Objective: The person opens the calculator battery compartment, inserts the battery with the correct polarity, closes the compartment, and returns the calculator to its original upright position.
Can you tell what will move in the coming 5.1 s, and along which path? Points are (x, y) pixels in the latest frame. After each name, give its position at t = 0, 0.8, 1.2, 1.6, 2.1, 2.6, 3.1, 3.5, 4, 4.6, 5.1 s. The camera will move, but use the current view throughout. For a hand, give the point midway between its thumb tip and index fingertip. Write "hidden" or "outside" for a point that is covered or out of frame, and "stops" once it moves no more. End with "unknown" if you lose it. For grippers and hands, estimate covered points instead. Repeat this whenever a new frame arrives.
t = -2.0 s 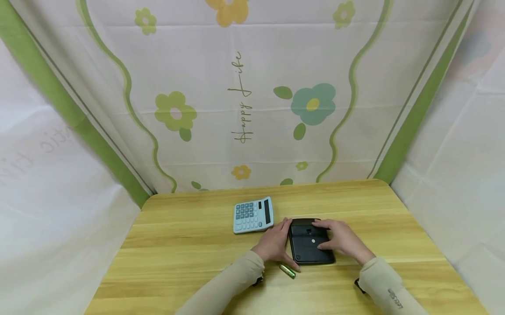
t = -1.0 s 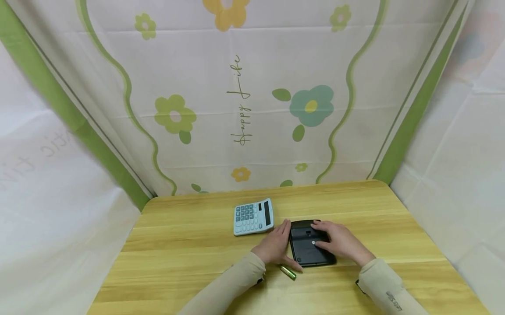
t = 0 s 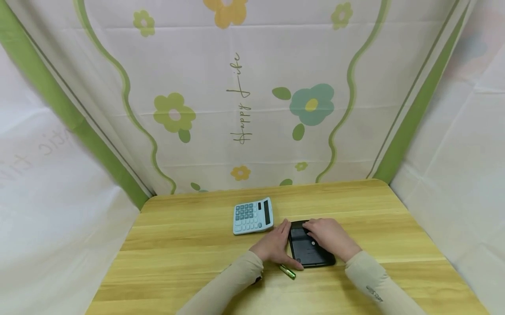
small black battery cover: (307, 228) (307, 228) (307, 226) (306, 225) (307, 222) (321, 220) (334, 221) (339, 224) (340, 225) (340, 229) (339, 229)
right hand: (307, 233) (307, 227) (306, 226) (307, 226) (308, 221) (322, 219) (335, 219) (340, 222) (343, 223) stops

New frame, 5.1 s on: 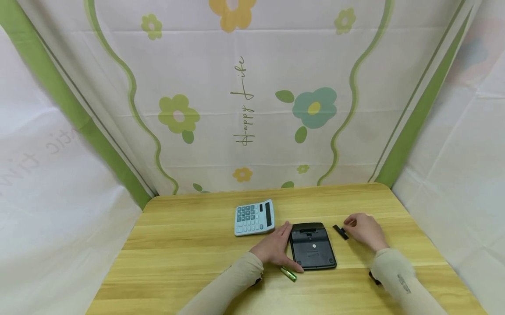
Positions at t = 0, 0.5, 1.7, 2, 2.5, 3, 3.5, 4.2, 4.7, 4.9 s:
green and gold battery: (289, 274) (289, 274) (288, 274) (289, 275) (291, 255) (298, 239) (300, 230) (306, 228) (307, 225) (306, 224)
right hand: (347, 227) (318, 238) (290, 280) (291, 279) (294, 262) (295, 246) (296, 233) (304, 223) (305, 221) (305, 219)

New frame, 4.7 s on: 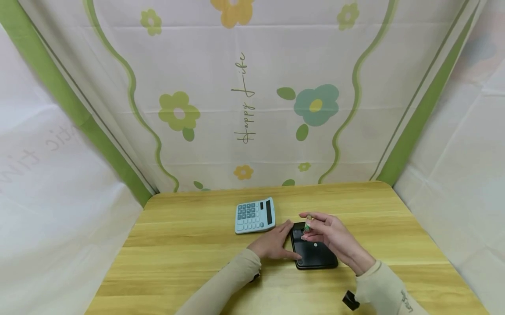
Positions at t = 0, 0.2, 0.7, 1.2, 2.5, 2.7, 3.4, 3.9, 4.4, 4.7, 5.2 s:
green and gold battery: (308, 224) (307, 222) (306, 220) (313, 213) hidden hidden (308, 228) stops
right hand: (306, 220) (306, 218) (307, 220) (310, 216) (306, 236) (305, 237) (306, 236) (307, 236) (306, 236) (307, 237) (310, 238)

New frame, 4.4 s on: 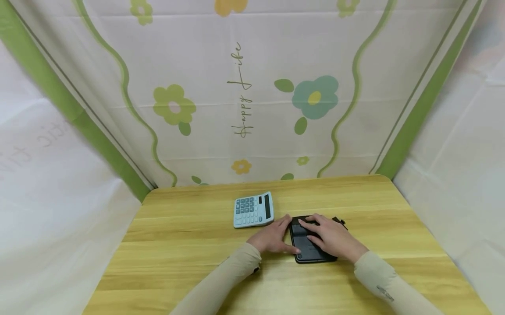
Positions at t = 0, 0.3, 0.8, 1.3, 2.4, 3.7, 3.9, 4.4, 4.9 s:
small black battery cover: (340, 223) (340, 223) (340, 223) hidden (340, 218) (327, 210) (326, 211) (314, 220) (309, 221)
right hand: (305, 231) (305, 232) (309, 233) (322, 225) (340, 221) (334, 213) (332, 214) (318, 222) (310, 226)

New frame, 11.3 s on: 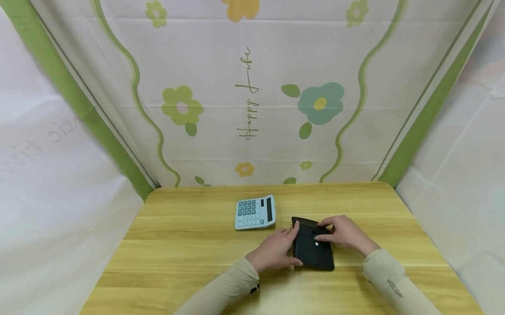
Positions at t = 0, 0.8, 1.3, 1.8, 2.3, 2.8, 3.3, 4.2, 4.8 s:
black calculator: (313, 244) (316, 240) (313, 237) (310, 236) (312, 235) (312, 234) (311, 230) stops
left hand: (303, 244) (310, 240) (309, 235) (312, 234) (315, 231) (315, 225) (303, 214) (291, 221) (293, 229)
right hand: (318, 235) (316, 229) (314, 226) (313, 228) (319, 226) (322, 232) (326, 230) (332, 220) (328, 217)

